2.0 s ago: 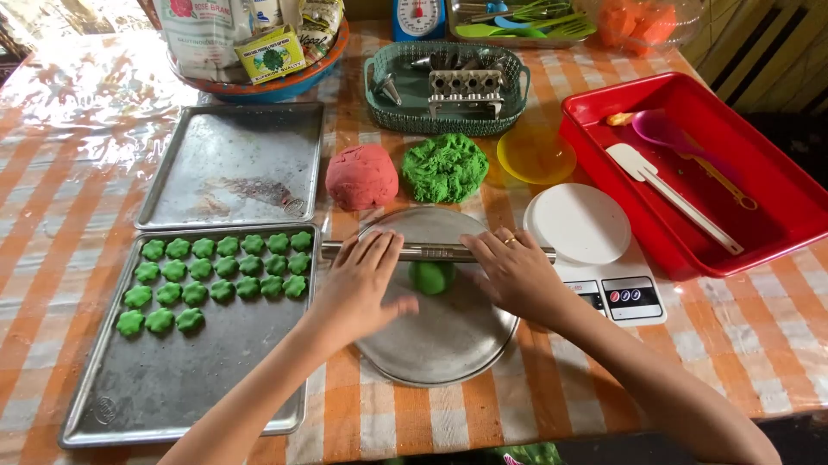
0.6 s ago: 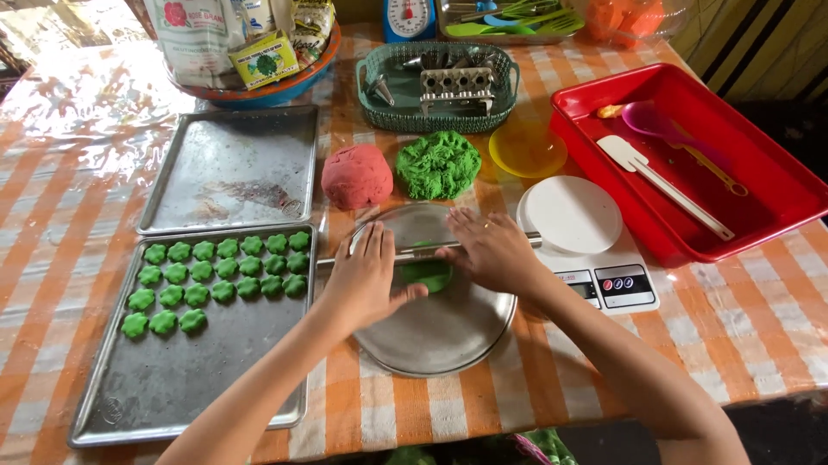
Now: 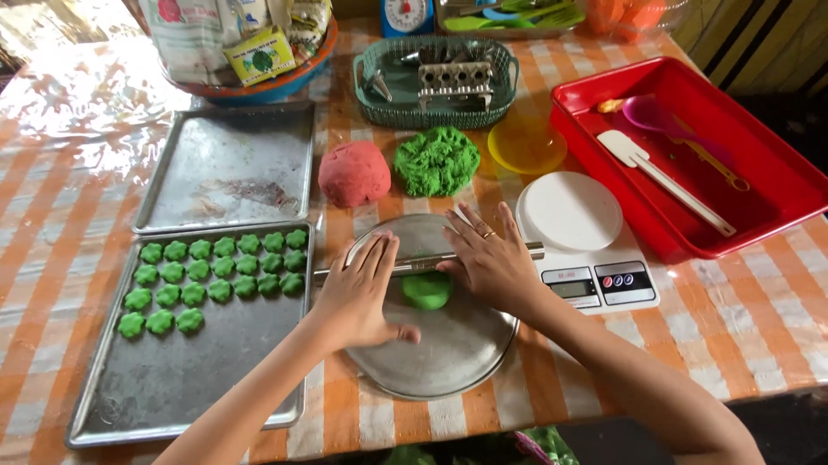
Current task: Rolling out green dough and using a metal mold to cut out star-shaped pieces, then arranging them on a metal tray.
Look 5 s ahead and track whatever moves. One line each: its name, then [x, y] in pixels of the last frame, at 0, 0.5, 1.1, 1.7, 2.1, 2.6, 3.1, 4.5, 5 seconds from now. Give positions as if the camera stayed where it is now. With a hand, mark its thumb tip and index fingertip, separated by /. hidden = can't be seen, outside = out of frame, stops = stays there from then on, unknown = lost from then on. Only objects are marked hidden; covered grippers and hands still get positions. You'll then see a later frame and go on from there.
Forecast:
steel rolling pin: [428, 264] [432, 288] [433, 301] [438, 318] [430, 280] [426, 244] [430, 278] [426, 240] [427, 258]
left hand: [422, 349]/[395, 243] [413, 371]/[405, 290] [413, 417]/[398, 291] [427, 416]/[404, 314] [438, 316]/[400, 249] [413, 224]/[400, 215] [431, 375]/[403, 268] [415, 207]/[398, 173] [426, 269]/[402, 223]
right hand: [439, 267]/[444, 231] [451, 378]/[457, 275] [469, 379]/[459, 291] [460, 375]/[462, 287] [438, 278]/[443, 227] [428, 214]/[439, 174] [448, 290]/[447, 239] [424, 195]/[433, 165] [432, 253]/[438, 215]

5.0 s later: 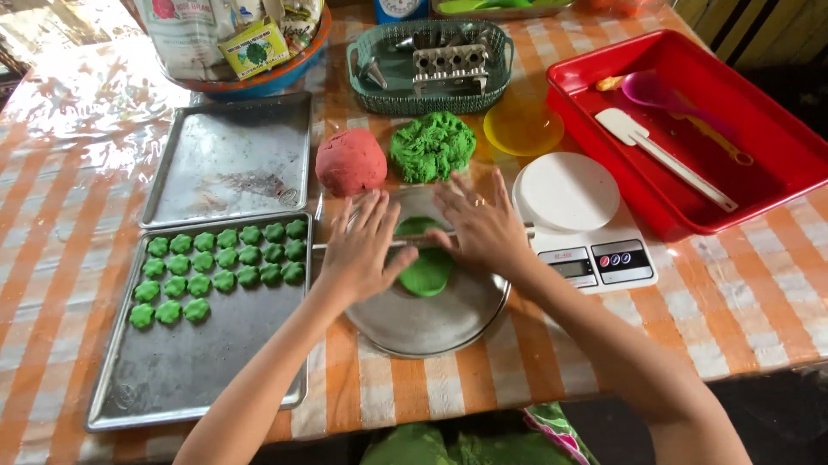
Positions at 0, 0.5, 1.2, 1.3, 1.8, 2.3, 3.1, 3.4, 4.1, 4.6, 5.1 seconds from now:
steel rolling pin: [423, 240] [430, 277] [421, 256] [420, 250] [419, 225] [419, 235] [427, 288] [426, 285] [426, 273] [421, 228] [422, 232]
left hand: [421, 250]/[398, 207] [429, 357]/[400, 275] [435, 308]/[391, 238] [432, 279]/[392, 227] [413, 189]/[399, 160] [419, 238]/[404, 202] [429, 366]/[413, 289] [431, 366]/[405, 271] [437, 319]/[396, 251] [420, 187]/[402, 155] [415, 208]/[405, 180]
right hand: [428, 235]/[433, 198] [442, 337]/[445, 258] [425, 264]/[433, 213] [419, 247]/[430, 201] [415, 181]/[421, 142] [416, 220]/[420, 178] [450, 354]/[449, 285] [455, 357]/[449, 266] [441, 291]/[446, 243] [424, 180]/[435, 141] [436, 189]/[444, 168]

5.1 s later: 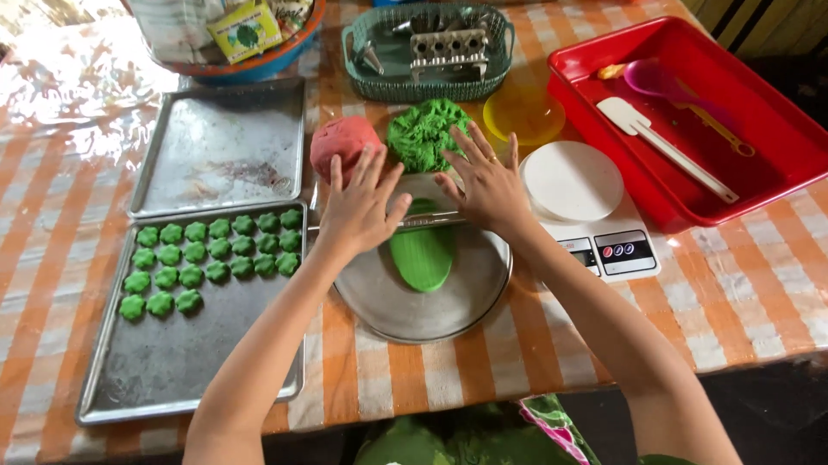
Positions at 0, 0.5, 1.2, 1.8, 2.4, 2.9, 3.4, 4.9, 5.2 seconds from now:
steel rolling pin: [419, 221] [423, 251] [427, 278] [418, 222] [412, 204] [417, 221] [420, 248] [415, 228] [416, 208]
left hand: [412, 196]/[402, 168] [430, 299]/[399, 226] [439, 350]/[407, 273] [423, 213]/[404, 181] [389, 148]/[384, 135] [405, 197]/[392, 173] [422, 301]/[392, 235] [428, 230]/[396, 197] [420, 165]/[401, 136]
right hand: [434, 177]/[442, 154] [447, 250]/[442, 213] [458, 308]/[455, 263] [410, 199]/[417, 160] [416, 145]/[424, 118] [419, 193]/[427, 162] [439, 258]/[437, 216] [422, 209]/[430, 168] [431, 142]/[445, 116]

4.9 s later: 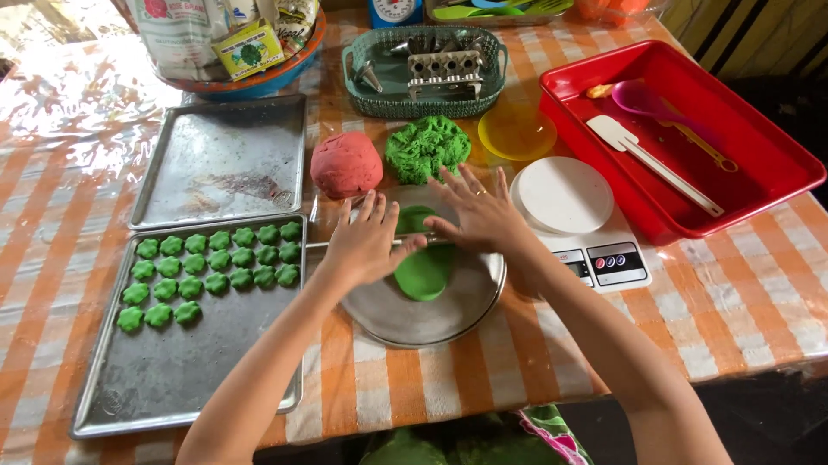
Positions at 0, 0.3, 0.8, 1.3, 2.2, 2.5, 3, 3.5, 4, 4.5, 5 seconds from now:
steel rolling pin: [414, 239] [415, 219] [418, 222] [417, 237] [422, 278] [423, 289] [423, 299] [424, 298] [417, 265] [413, 223] [405, 200]
left hand: [427, 241]/[395, 209] [419, 177]/[400, 151] [419, 190]/[403, 166] [422, 244]/[401, 203] [427, 361]/[407, 276] [427, 362]/[402, 283] [427, 366]/[401, 296] [426, 359]/[401, 297] [415, 321]/[385, 257] [401, 203]/[382, 175] [357, 148]/[339, 121]
right hand: [421, 220]/[429, 181] [429, 156]/[442, 132] [439, 154]/[446, 145] [436, 201]/[439, 192] [458, 282]/[455, 240] [459, 368]/[459, 267] [477, 344]/[462, 286] [488, 320]/[458, 297] [500, 258]/[454, 243] [416, 197]/[425, 162] [424, 125]/[436, 108]

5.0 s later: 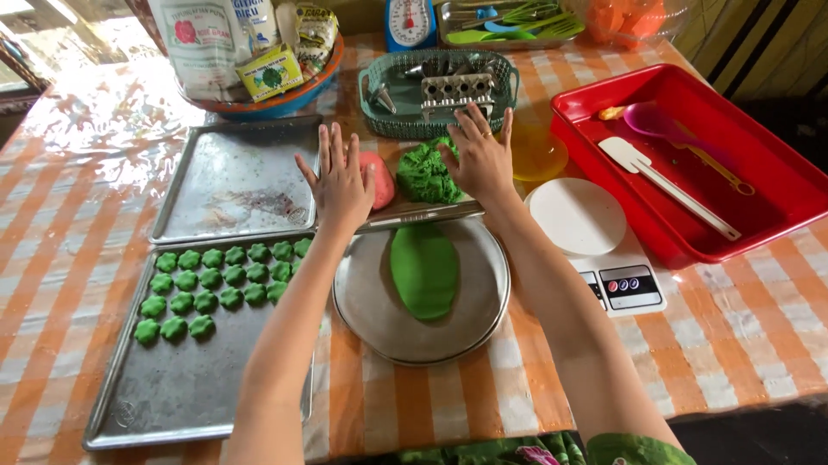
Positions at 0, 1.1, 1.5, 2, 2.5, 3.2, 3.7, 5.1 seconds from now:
steel rolling pin: [417, 217] [430, 279] [429, 294] [427, 312] [527, 210] [633, 175] [623, 169] [613, 165]
metal mold with black handle: [453, 111] [453, 111] [453, 111] [453, 111] [453, 111] [453, 111] [466, 99] [432, 220]
left hand: [371, 166]/[354, 139] [409, 360]/[397, 282] [407, 356]/[395, 297] [408, 358]/[403, 312] [426, 356]/[404, 293] [486, 280]/[459, 227] [440, 118]/[438, 97] [422, 264]/[433, 262]
right hand: [437, 144]/[448, 127] [466, 351]/[468, 260] [470, 341]/[473, 291] [469, 342]/[473, 284] [580, 263]/[572, 254] [662, 192]/[647, 185] [642, 203]/[641, 191] [495, 209]/[474, 225]

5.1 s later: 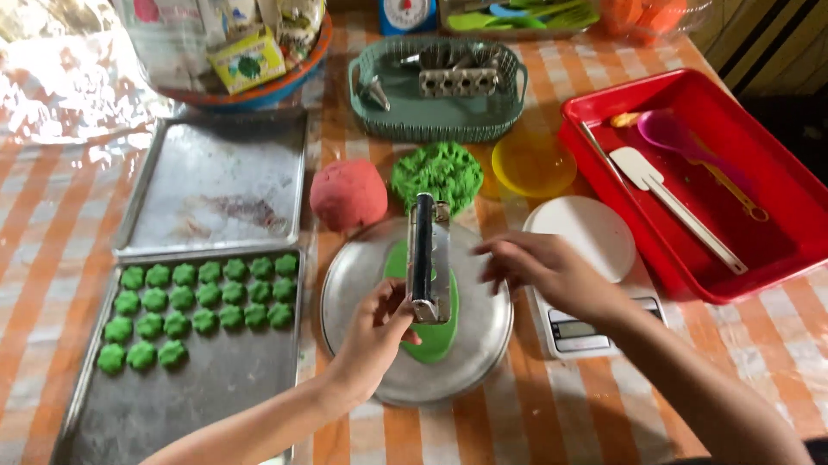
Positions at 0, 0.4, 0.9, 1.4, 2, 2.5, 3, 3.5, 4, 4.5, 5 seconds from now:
metal mold with black handle: [428, 258] [427, 293] [417, 301] [422, 300] [423, 300] [425, 308] [425, 301] [426, 307] stops
left hand: [416, 300]/[427, 296] [429, 344]/[425, 337] [412, 354]/[408, 340] [416, 356]/[414, 335] [403, 310]/[401, 284] [470, 244]/[484, 233] [464, 241]/[488, 217] [467, 242]/[491, 217] [485, 239]/[496, 202] [497, 251]/[497, 196] [498, 254]/[498, 199]
right hand: [499, 246]/[473, 257] [443, 267]/[459, 289] [427, 283]/[434, 299] [423, 285]/[425, 299] [447, 256]/[450, 255] [431, 333]/[424, 349] [477, 322]/[461, 309] [453, 337]/[445, 271] [445, 272]/[457, 266] [445, 283]/[446, 258] [420, 271]/[436, 233]

